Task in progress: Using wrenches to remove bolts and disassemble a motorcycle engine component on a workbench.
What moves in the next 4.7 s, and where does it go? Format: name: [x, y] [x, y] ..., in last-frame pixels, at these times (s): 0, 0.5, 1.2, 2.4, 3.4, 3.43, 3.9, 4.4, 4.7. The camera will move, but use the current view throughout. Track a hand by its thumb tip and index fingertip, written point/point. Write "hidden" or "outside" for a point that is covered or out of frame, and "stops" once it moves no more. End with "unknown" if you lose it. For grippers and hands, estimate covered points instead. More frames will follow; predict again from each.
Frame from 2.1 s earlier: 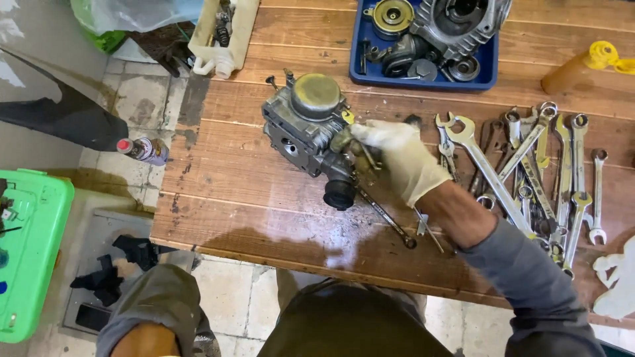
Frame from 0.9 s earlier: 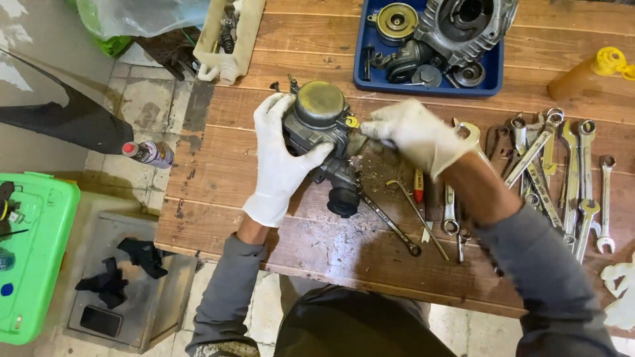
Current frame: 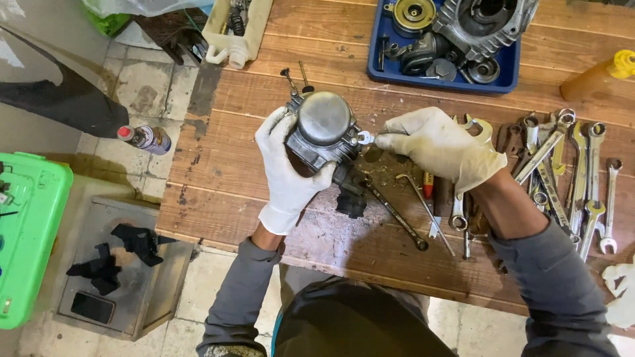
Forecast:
small silver combination wrench: [382, 140] [378, 145] [366, 155] [377, 171] hidden hidden hidden [403, 141] [403, 142]
left hand: [338, 163]/[294, 116] [339, 162]/[294, 117] [337, 161]/[293, 118] [342, 159]/[279, 127] [303, 154]/[293, 79] [308, 160]/[299, 78] [318, 186]/[289, 109] [345, 182]/[285, 128] [356, 175]/[286, 143]
right hand: [385, 142]/[387, 152] [374, 144]/[375, 160] [363, 159]/[363, 167] [349, 195]/[366, 180] [371, 143]/[378, 123] [372, 142]/[377, 120] [364, 124]/[368, 93] [409, 153]/[402, 142] [411, 154]/[398, 147]

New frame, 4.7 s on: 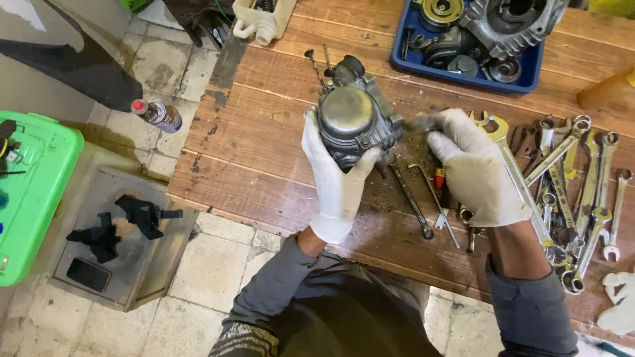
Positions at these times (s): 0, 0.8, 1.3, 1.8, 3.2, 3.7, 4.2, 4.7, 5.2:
small silver combination wrench: [425, 124] [390, 140] [377, 165] [389, 163] [386, 158] [396, 145] [389, 138] [399, 149] [392, 144]
left hand: [375, 151]/[309, 115] [368, 149]/[357, 135] stops
right hand: [431, 137]/[419, 130] [399, 149]/[397, 154] [372, 178]/[371, 167] [392, 176]/[389, 173] [385, 165]/[392, 171] [404, 150]/[399, 148] [403, 125]/[401, 117] [397, 167]/[392, 158] [400, 145]/[395, 139]

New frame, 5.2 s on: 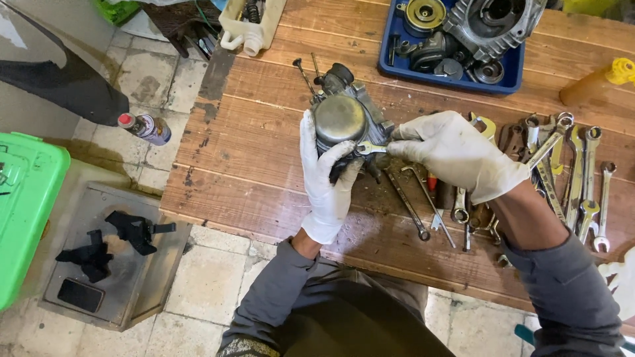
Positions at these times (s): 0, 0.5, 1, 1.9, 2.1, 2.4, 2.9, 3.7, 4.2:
small silver combination wrench: [384, 149] [366, 183] [388, 146] [387, 159] [389, 150] [383, 151] [359, 183] [380, 154] [375, 160]
right hand: [392, 150]/[387, 144] [353, 184]/[350, 184] [392, 154]/[387, 149] [383, 178]/[379, 177] [391, 151]/[386, 152] [388, 138]/[382, 141] [340, 185]/[335, 186] [384, 140]/[379, 134] [375, 157]/[370, 147]

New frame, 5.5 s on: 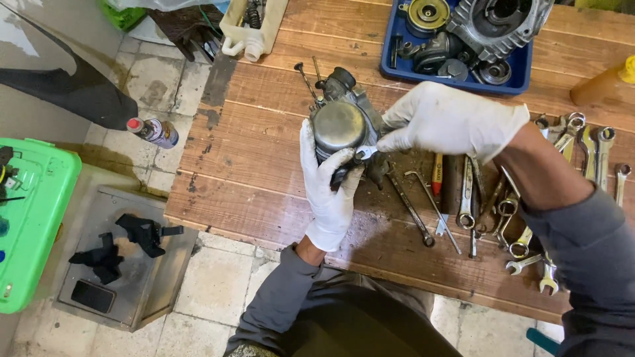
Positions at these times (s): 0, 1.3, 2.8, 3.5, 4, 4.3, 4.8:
small silver combination wrench: [380, 147] [398, 152] [380, 171] [392, 141] [389, 139] [389, 147] [375, 144]
right hand: [376, 142]/[373, 135] [402, 159]/[398, 158] [384, 185]/[373, 190] [381, 140]/[381, 139] [392, 143]/[391, 140] [400, 147]/[399, 142] [379, 135]/[377, 137]

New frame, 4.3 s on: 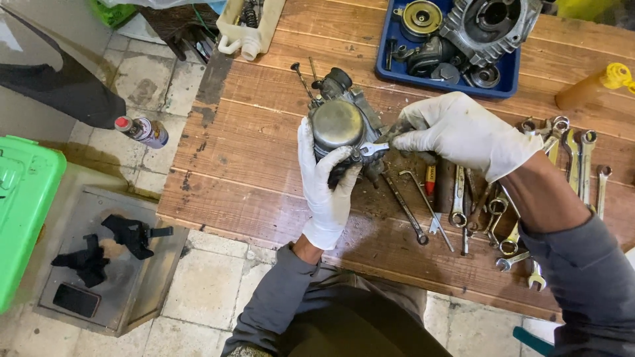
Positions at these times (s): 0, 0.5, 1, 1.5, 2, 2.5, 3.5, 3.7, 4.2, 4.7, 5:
small silver combination wrench: [386, 146] [373, 142] [366, 139] [376, 163] [396, 159] [376, 142] [376, 147] [370, 169] [394, 145] [374, 142] [366, 140]
right hand: [397, 146]/[396, 140] [377, 133]/[375, 135] [368, 128]/[361, 121] [381, 166]/[382, 183] [408, 163]/[417, 180] [379, 136]/[379, 135] [379, 137]/[408, 147] [357, 177]/[380, 192] [390, 160]/[398, 166] [376, 132]/[385, 134] [366, 132]/[365, 130]

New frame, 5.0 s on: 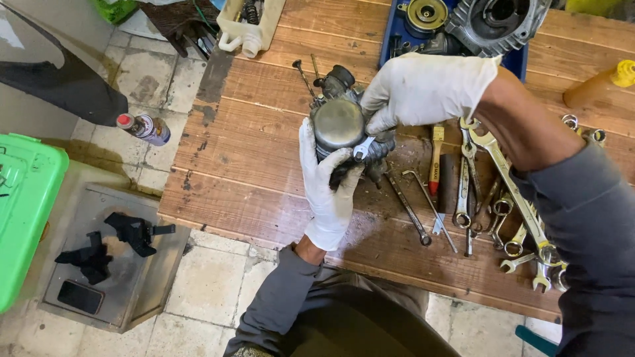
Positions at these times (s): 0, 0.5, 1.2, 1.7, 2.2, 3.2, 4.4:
small silver combination wrench: [369, 140] [377, 160] [383, 148] [367, 142] [377, 149] [378, 145] [384, 150]
right hand: [369, 132]/[369, 129] [380, 169]/[378, 172] [396, 140]/[392, 141] [367, 134]/[362, 123] [377, 141]/[393, 157] [379, 139]/[378, 139] [391, 145]/[398, 163]

